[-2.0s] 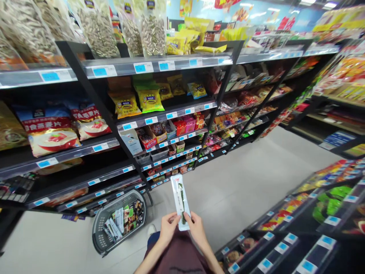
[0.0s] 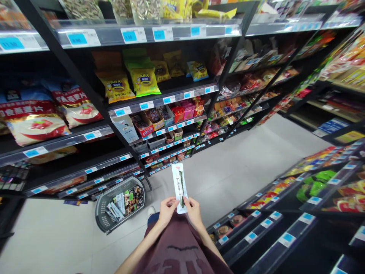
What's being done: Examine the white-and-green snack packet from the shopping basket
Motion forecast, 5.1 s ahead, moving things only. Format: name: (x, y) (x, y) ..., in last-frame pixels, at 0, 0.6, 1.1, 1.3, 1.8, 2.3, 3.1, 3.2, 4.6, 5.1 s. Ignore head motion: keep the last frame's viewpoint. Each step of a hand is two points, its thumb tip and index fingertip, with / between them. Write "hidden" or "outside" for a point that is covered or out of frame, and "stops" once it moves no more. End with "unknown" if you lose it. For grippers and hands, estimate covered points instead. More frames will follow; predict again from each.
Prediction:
left hand: (179, 201)/(179, 199) (178, 200)/(177, 199) (182, 208)/(179, 194) (179, 208)/(179, 194) (177, 200)/(177, 198) (186, 211)/(186, 208) (182, 204)/(186, 213) (182, 204)/(186, 213) (182, 204)/(184, 204) (182, 204)/(183, 200)
right hand: (185, 198)/(185, 206) (185, 198)/(186, 205) (183, 199)/(183, 204) (183, 199)/(182, 201) (185, 199)/(183, 196) (189, 197)/(196, 196) (188, 198)/(194, 194) stops

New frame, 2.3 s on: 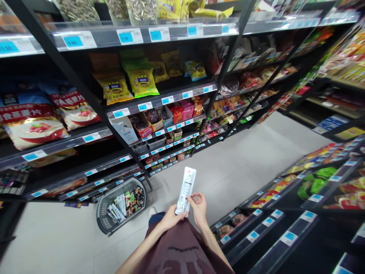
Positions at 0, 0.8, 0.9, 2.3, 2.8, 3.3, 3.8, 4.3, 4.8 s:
white-and-green snack packet: (186, 192) (183, 191) (183, 192) (184, 191) (185, 190) (189, 197) (185, 198) (177, 192) (157, 145)
left hand: (186, 212)/(186, 209) (183, 205)/(187, 214) (183, 205)/(186, 214) (183, 204)/(185, 205) (183, 205)/(183, 201) (183, 204)/(186, 204) (177, 198)/(185, 206) (171, 204)/(175, 202) (149, 192)/(154, 191)
right hand: (189, 198)/(196, 196) (188, 198)/(195, 195) (188, 198)/(195, 195) (189, 198)/(195, 194) (190, 197)/(196, 193) (191, 195)/(189, 191) (188, 198)/(188, 194) (177, 189)/(178, 186) (155, 147)/(160, 139)

